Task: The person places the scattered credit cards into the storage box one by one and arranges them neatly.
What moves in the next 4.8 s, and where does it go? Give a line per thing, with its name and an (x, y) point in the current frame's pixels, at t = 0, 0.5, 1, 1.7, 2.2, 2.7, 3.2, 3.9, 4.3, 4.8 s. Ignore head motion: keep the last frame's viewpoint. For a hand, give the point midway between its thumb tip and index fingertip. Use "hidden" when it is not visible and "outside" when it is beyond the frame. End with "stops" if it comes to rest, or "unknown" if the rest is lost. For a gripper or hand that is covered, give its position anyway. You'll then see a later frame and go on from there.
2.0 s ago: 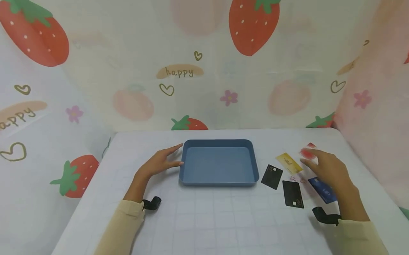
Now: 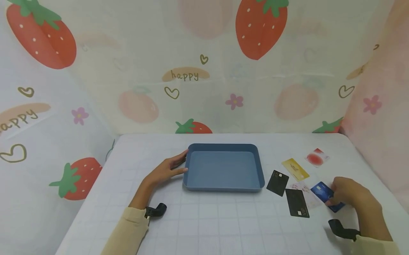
blue VIP card: (327, 196) (329, 196) (330, 193) (316, 171) (305, 167) (293, 167) (280, 164) (263, 159) (252, 156) (239, 155)
right hand: (319, 194) (321, 193) (324, 190) (310, 169) (300, 161) (290, 162) (278, 158) (261, 153) (250, 150) (237, 148)

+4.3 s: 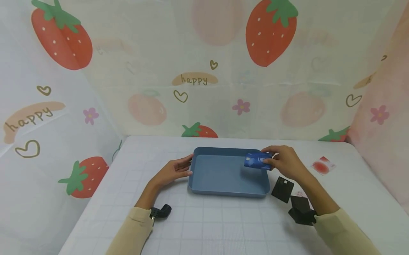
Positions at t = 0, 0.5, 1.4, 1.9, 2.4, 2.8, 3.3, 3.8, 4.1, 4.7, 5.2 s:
blue VIP card: (259, 161) (246, 159) (225, 159) (214, 162) (211, 163) (209, 164) stops
right hand: (256, 155) (243, 153) (223, 154) (213, 156) (210, 157) (209, 157) stops

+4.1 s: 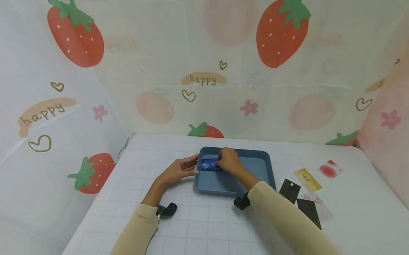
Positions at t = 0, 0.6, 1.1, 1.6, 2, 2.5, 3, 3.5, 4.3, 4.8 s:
right hand: (213, 159) (214, 159) (214, 160) (216, 159) (217, 160) (224, 162) (233, 166) (248, 168) (271, 169) (278, 173)

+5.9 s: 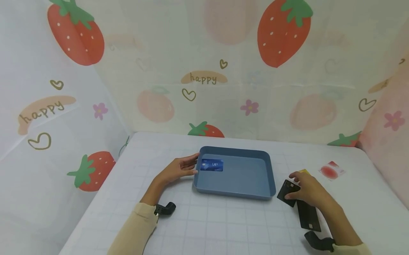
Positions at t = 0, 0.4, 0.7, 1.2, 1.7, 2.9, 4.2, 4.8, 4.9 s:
black chip card: (289, 193) (289, 193) (289, 193) (290, 192) (289, 192) (292, 191) (297, 175) (288, 173) (287, 174)
right hand: (279, 183) (278, 186) (278, 188) (278, 188) (278, 186) (287, 174) (295, 164) (289, 163) (288, 163)

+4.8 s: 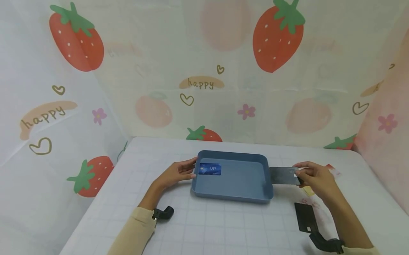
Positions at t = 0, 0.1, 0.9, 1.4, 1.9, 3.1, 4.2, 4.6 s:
black chip card: (285, 176) (284, 176) (267, 174) (260, 171) (251, 169) (240, 170) (236, 168) (233, 168)
right hand: (286, 166) (285, 166) (269, 164) (262, 161) (252, 159) (241, 161) (237, 161) (236, 160)

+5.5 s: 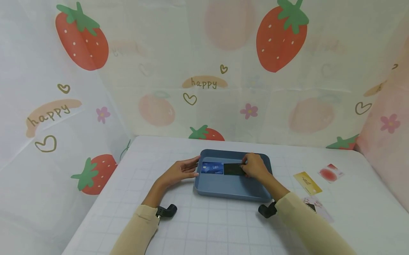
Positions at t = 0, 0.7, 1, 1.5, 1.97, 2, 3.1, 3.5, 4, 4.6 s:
right hand: (237, 162) (238, 163) (238, 161) (241, 158) (247, 159) (248, 159) (274, 163) (280, 162) (286, 164) (295, 170)

